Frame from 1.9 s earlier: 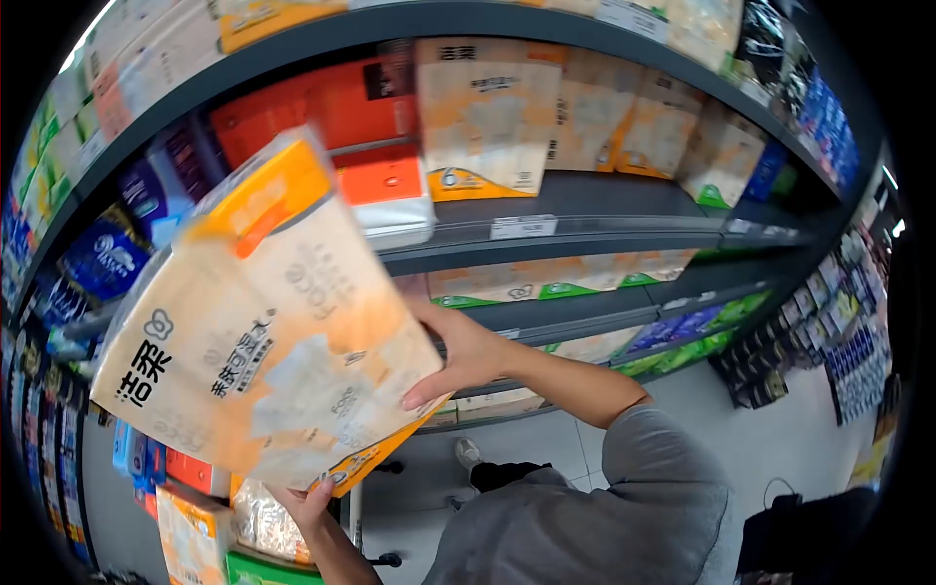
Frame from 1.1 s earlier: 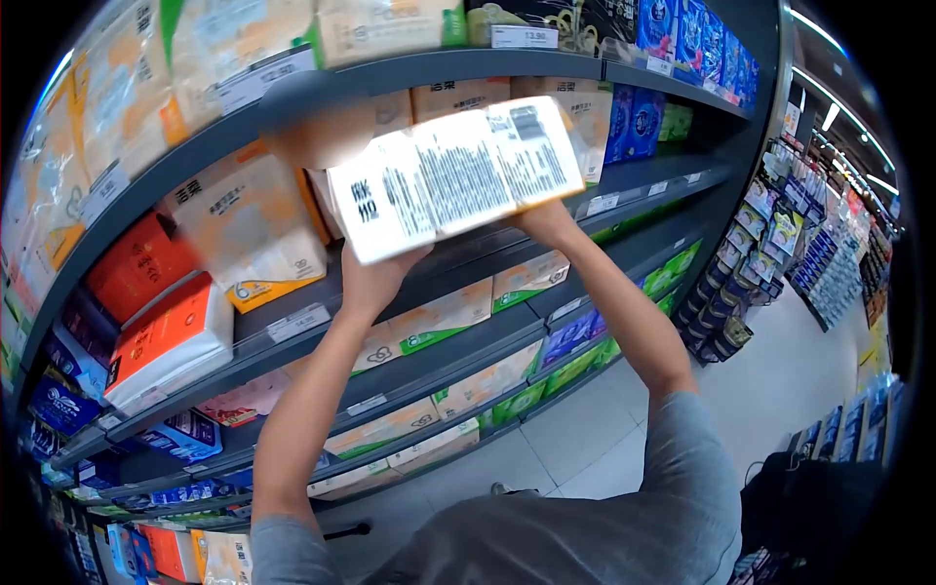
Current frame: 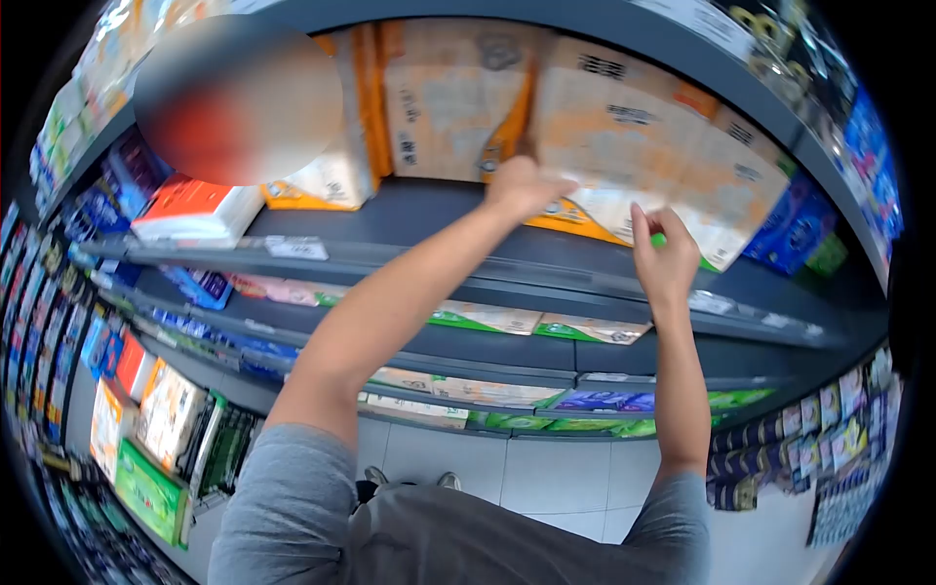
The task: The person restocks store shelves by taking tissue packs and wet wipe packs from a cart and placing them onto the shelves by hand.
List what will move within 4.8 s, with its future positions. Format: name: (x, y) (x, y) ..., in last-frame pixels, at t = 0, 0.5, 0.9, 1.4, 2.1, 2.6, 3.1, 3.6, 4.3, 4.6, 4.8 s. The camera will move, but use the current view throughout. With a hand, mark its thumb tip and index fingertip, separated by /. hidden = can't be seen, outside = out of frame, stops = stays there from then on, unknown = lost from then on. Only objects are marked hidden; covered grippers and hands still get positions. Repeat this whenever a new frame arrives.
beige and orange tissue pack: (607, 143) (645, 165) stops
beige and orange tissue pack: (111, 424) (111, 424) (111, 424) (109, 431) (73, 406) (55, 328) (171, 173) (439, 122) (446, 130) (440, 125) (439, 125)
left hand: (570, 190)/(542, 165) (387, 442)/(387, 422) (154, 461)/(144, 455) (107, 472)/(112, 482) (70, 448)/(66, 444) (68, 372)/(74, 350) (189, 289)/(165, 240) (381, 207)/(365, 143) (409, 180)/(391, 130) (410, 157)/(384, 111) (416, 76)/(385, 39)
right hand: (637, 209)/(649, 227) (409, 454)/(411, 445) (291, 421)/(295, 410) (117, 408)/(129, 404) (82, 385)/(88, 377) (84, 371)/(85, 299) (193, 286)/(215, 224) (445, 210)/(479, 170) (486, 196)/(526, 172) stops

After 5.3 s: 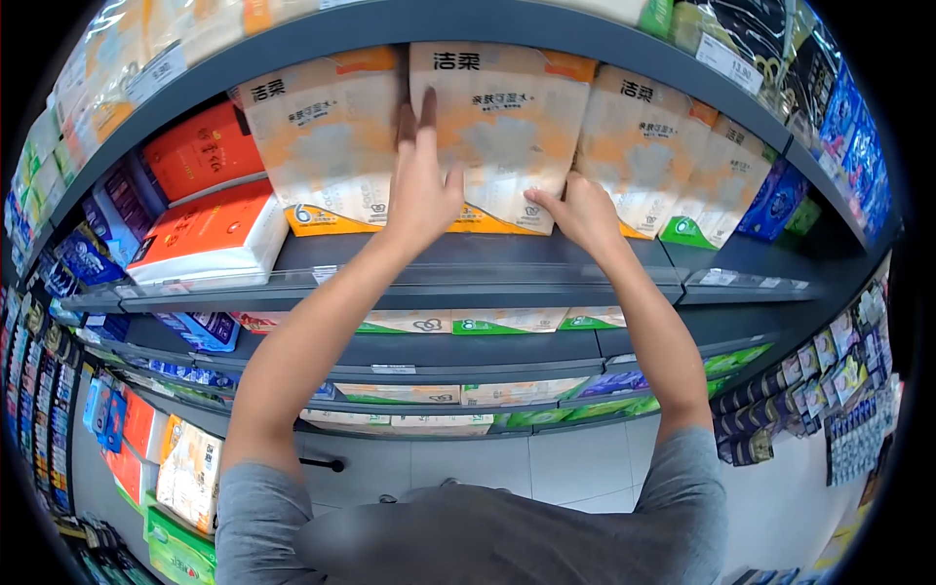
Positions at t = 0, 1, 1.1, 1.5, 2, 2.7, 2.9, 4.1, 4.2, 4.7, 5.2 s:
beige and orange tissue pack: (497, 139) (483, 158) stops
green tissue pack: (181, 547) (181, 547) (181, 547) (193, 558) (197, 557) (144, 547) (158, 509) (808, 383) (821, 358) (841, 317) (823, 243)
left hand: (451, 160)/(431, 94) (297, 580)/(288, 578) (257, 567)/(246, 564) (182, 582)/outside (190, 580)/(197, 578) outside/(152, 574) (147, 546)/(154, 528) (764, 429)/(768, 405) (780, 399)/(782, 370) (829, 304)/(841, 269) (808, 255)/(800, 228)
right hand: (532, 195)/(565, 195) (361, 456)/(370, 457) (329, 451)/(339, 450) (214, 539)/(210, 527) (193, 549)/(193, 529) (161, 557)/(137, 516) (169, 540)/(154, 477) (816, 444)/(815, 430) (830, 415)/(832, 406) (840, 328)/(844, 322) (824, 256)/(822, 248)

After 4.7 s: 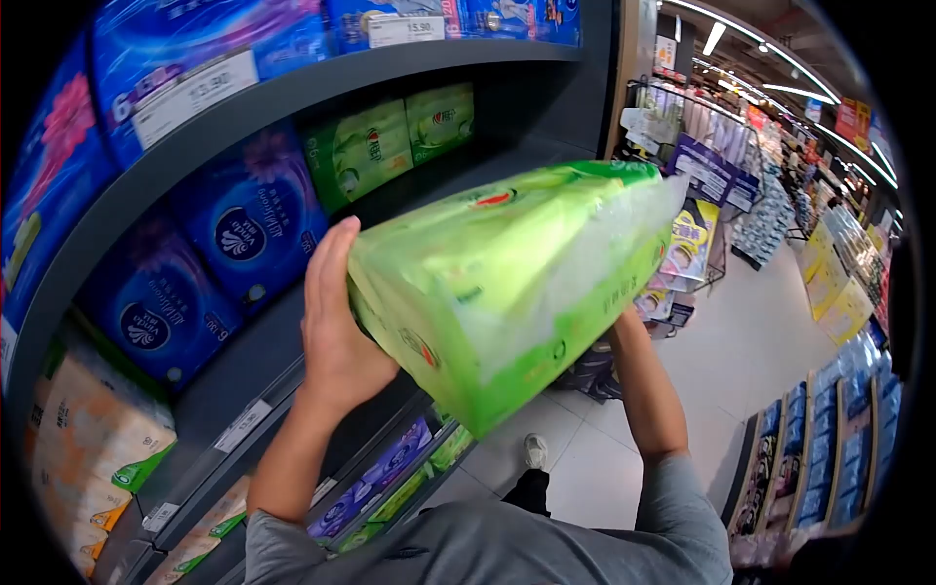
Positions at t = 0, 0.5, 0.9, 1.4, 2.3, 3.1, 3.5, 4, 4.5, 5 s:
green tissue pack: (505, 285) (454, 135) (459, 123) (469, 115) stops
left hand: (416, 317)/(353, 226) (438, 182)/(397, 158) (448, 158)/(413, 136) (471, 161)/(452, 149) outside unknown
right hand: (572, 252)/(575, 230) (493, 141)/(486, 133) (485, 129)/(493, 126) (486, 161)/(486, 153) (443, 502)/(439, 508) outside unknown

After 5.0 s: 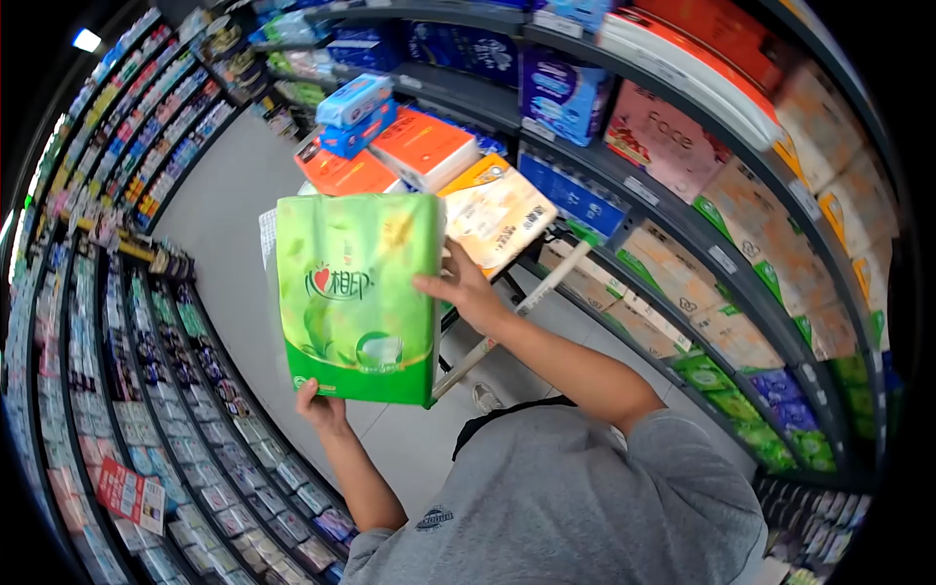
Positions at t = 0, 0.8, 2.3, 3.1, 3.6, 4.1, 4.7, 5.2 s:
green tissue pack: (358, 297) (793, 418) hidden hidden hidden hidden hidden hidden
left hand: (307, 382)/(308, 349) (737, 427)/(737, 385) unknown
right hand: (419, 278)/(431, 238) (792, 444)/(786, 435) unknown

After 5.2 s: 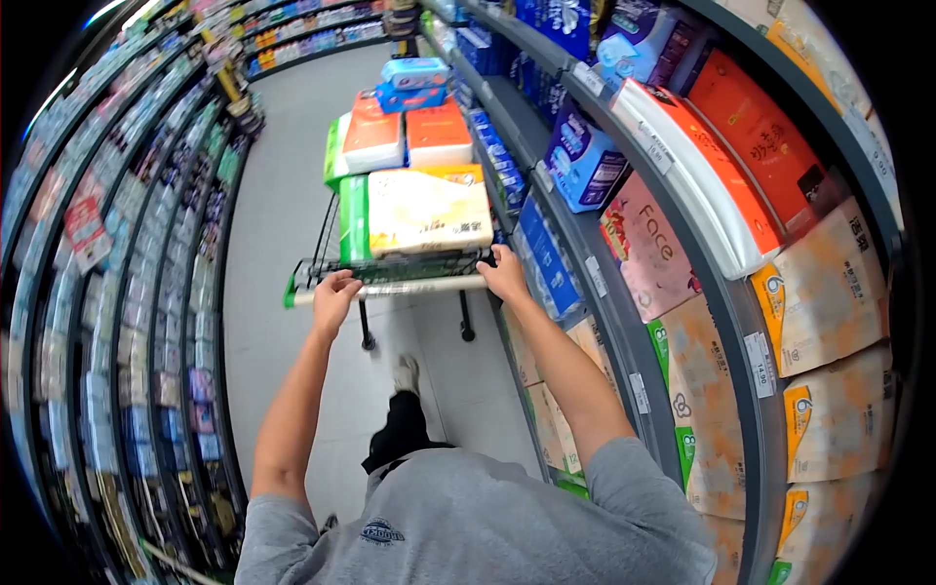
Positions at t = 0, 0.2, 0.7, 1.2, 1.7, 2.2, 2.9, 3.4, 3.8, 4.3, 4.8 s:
beige and orange tissue pack: (429, 209) (431, 207) (430, 202) (437, 128) (694, 116) (872, 341) (841, 324) (822, 318) stops
left hand: (357, 283)/(352, 272) (368, 230)/(355, 229) (381, 221)/(385, 221) (354, 155)/(356, 154) outside/(514, 5) (796, 331)/(807, 275) (786, 332)/(806, 299) (808, 296)/(808, 254) (767, 328)/(772, 289) (304, 458)/(299, 462) (375, 354)/(374, 349)
right hand: (478, 264)/(494, 248) (472, 234)/(496, 232) (459, 213)/(476, 216) (469, 160)/(501, 151) (780, 214)/(819, 211) unknown

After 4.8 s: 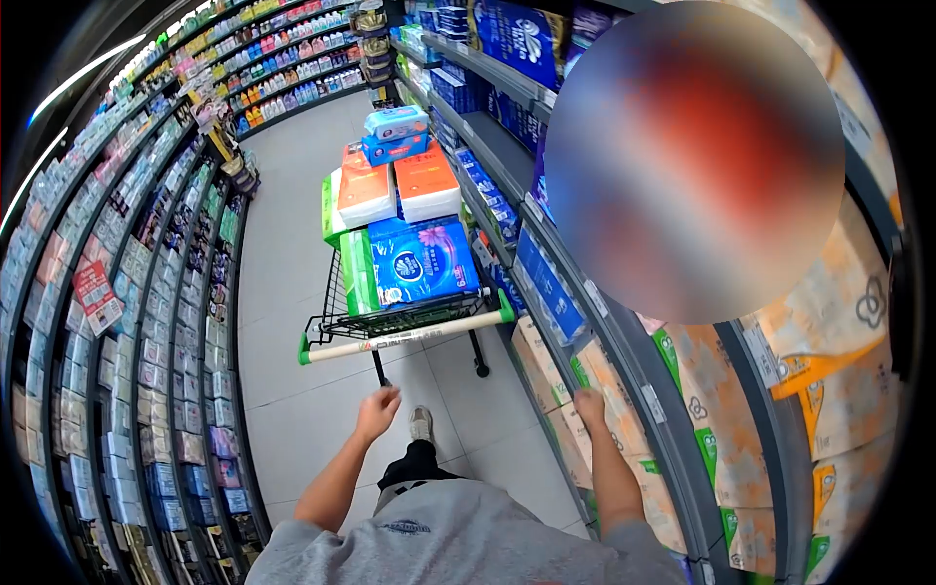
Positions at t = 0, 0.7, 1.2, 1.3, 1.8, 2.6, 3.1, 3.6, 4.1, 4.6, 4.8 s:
shopping cart with green-tipped handle: (402, 278) (375, 247) (373, 242) (372, 245) (352, 247) (287, 239) (271, 225) (273, 210) (283, 361) stops
stack of blue wet wipe packs: (395, 135) (395, 135) (395, 135) (395, 135) (395, 135) (395, 135) (395, 135) (395, 135) (273, 75) (244, 123) (243, 118)
left hand: (396, 402)/(394, 398) (362, 340)/(360, 346) (354, 342)/(350, 347) (348, 341)/(344, 346) (302, 332)/(299, 335) (269, 300)/(269, 306) (268, 287)/(267, 299) (256, 272)/(255, 281) (230, 145)/(225, 155) (223, 147)/(221, 156) (224, 133)/(221, 140)
right hand: (575, 398)/(573, 400) (504, 300)/(506, 311) (481, 311)/(490, 317) (480, 319)/(491, 322) (436, 331)/(447, 330) (338, 313)/(353, 318) (479, 324)/(481, 326) (435, 231)/(439, 236) (271, 129)/(270, 116) (253, 137)/(240, 129) (255, 122)/(244, 114)

